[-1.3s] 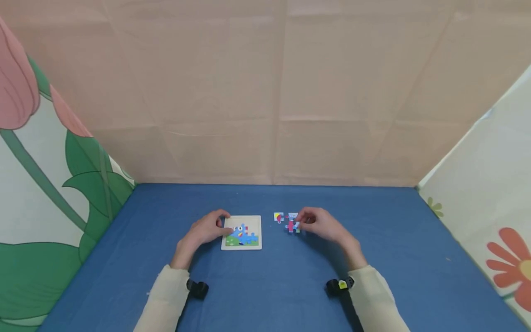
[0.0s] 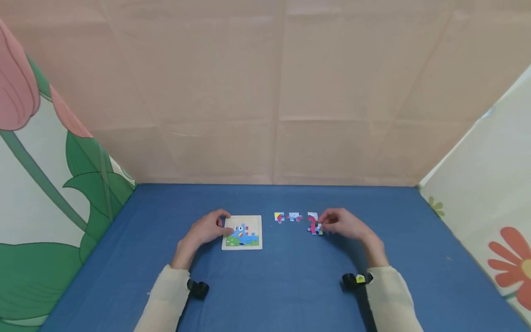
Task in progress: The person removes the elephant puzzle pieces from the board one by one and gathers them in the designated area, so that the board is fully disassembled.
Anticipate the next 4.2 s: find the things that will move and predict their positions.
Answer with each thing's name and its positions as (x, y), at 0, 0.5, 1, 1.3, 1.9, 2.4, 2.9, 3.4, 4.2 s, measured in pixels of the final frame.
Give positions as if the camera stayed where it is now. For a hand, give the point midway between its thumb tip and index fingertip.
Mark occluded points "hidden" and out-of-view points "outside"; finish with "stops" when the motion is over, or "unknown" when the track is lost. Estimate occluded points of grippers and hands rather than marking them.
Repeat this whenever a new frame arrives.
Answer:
right hand: (330, 225) (331, 226) (330, 225) (330, 225) (319, 224) (309, 226) (297, 224) (281, 224) (259, 227)

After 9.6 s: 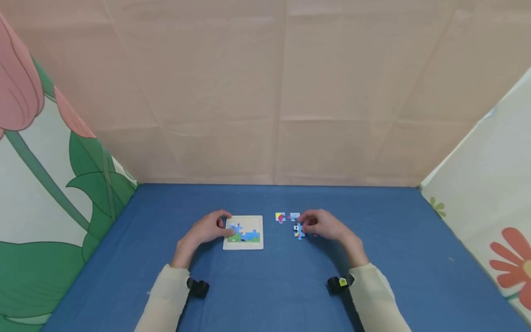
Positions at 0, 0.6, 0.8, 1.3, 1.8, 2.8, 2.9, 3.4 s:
right hand: (310, 226) (309, 226) (309, 225) (305, 225) (294, 224) (273, 224) (270, 224) (259, 225)

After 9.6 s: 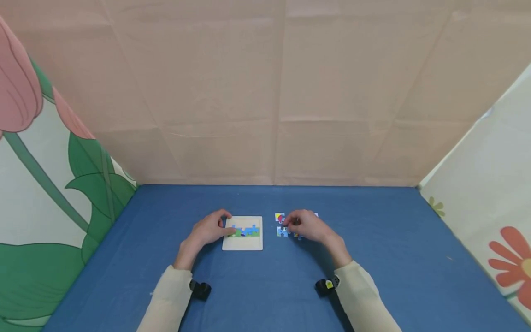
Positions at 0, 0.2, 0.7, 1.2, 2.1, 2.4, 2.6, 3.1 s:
right hand: (296, 227) (295, 227) (291, 228) (281, 228) (268, 228) (265, 229) stops

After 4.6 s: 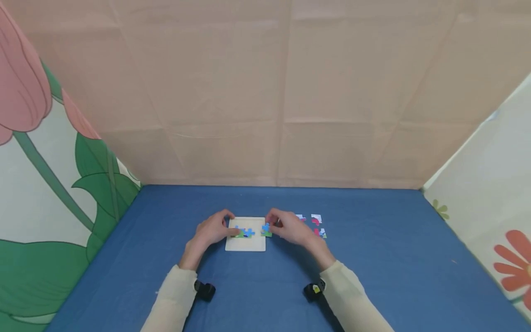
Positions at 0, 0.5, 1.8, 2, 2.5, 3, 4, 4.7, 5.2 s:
blue and green corner puzzle piece: (266, 231) (276, 231) (301, 236) (306, 237) (313, 242) (321, 243) (324, 246) stops
right hand: (277, 226) (286, 226) (310, 231) (316, 232) (323, 237) (330, 238) (335, 240) (330, 236) (315, 234)

